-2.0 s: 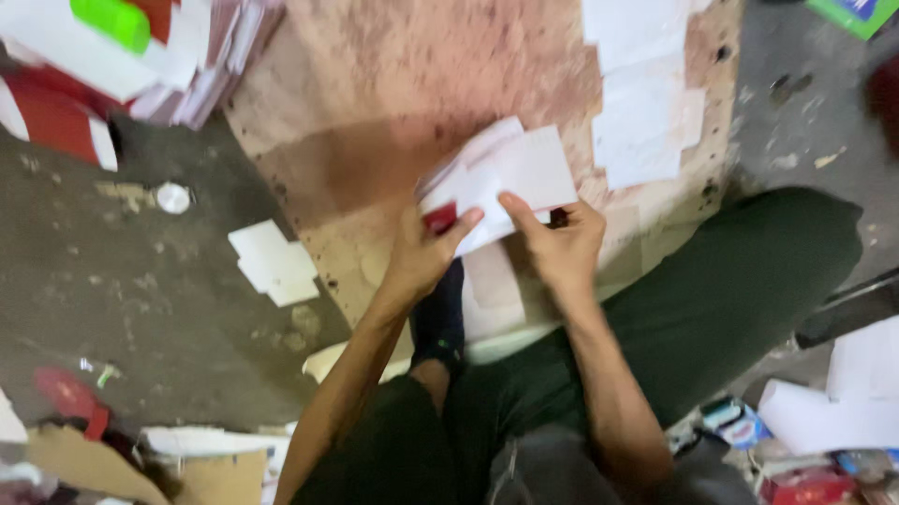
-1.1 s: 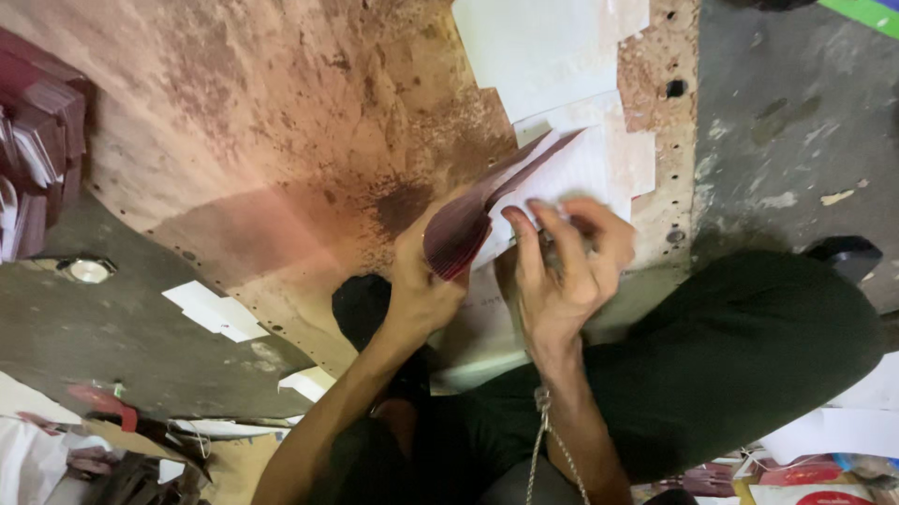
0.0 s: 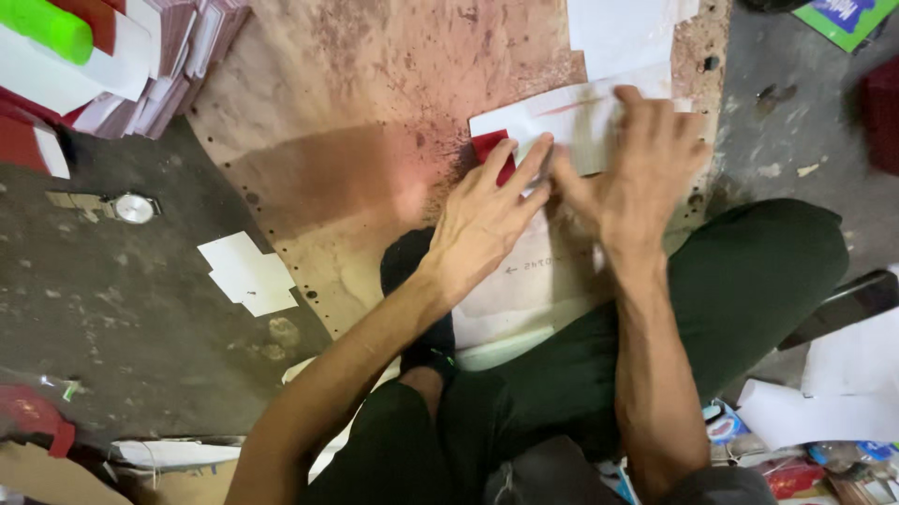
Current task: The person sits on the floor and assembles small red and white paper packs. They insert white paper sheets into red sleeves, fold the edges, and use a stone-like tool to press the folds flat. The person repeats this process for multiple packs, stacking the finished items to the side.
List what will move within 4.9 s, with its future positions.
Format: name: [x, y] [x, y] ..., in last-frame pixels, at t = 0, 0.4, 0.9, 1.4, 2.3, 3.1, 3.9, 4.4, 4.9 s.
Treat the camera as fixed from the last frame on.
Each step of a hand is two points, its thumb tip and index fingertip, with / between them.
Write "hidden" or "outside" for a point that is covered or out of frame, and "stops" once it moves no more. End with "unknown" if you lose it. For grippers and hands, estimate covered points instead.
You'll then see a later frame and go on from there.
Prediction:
stack of red and white paper blanks: [562, 133] [560, 117] [568, 114] stops
round black and brown pressing tool: [770, 6] outside outside outside [593, 146] [678, 162] [619, 115] [654, 118] [641, 161]
left hand: [518, 203]/[544, 172] [509, 212]/[542, 172] [530, 200]/[530, 182] [542, 185]/[540, 153] [541, 173]/[511, 85] [519, 178]/[536, 96] [528, 202]/[527, 123] [516, 175]/[566, 139] [522, 191]/[570, 146]
right hand: [572, 137]/[632, 78] [625, 131]/[716, 70] outside [816, 8]/outside [581, 140]/[614, 90] [645, 157]/[677, 102] [590, 151]/[629, 115] [624, 131]/[659, 81] [626, 183]/[663, 144]

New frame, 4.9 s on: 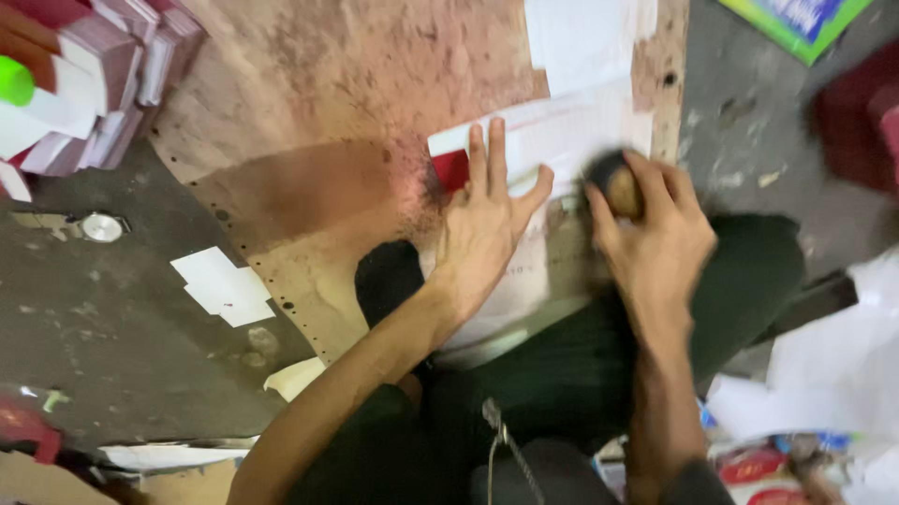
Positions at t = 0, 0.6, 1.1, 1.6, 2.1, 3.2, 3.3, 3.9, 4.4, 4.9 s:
stack of red and white paper blanks: [531, 146] [531, 146] [531, 146] [554, 152] [555, 154] [326, 76] stops
stack of red and white paper blanks: hidden hidden hidden hidden hidden [598, 151] [598, 149] [464, 255] [413, 260] [359, 222]
round black and brown pressing tool: [618, 185] [546, 147] [616, 184] [761, 26] stops
left hand: [504, 200]/[553, 158] [504, 211]/[497, 127] [519, 197]/[502, 117] [512, 190]/[520, 158] [506, 169]/[525, 128] [536, 129]/[566, 88] [544, 128]/[570, 91] [432, 277]/[442, 239] [389, 286]/[386, 246] [357, 284]/[357, 237]
right hand: [607, 200]/[645, 164] [536, 174]/[572, 139] [610, 184]/[648, 169] [582, 185]/[570, 132] [571, 209]/[612, 124] [533, 259]/[598, 221] [527, 262]/[573, 232] [499, 272]/[496, 258] [410, 270]/[424, 252] [456, 267]/[464, 237]

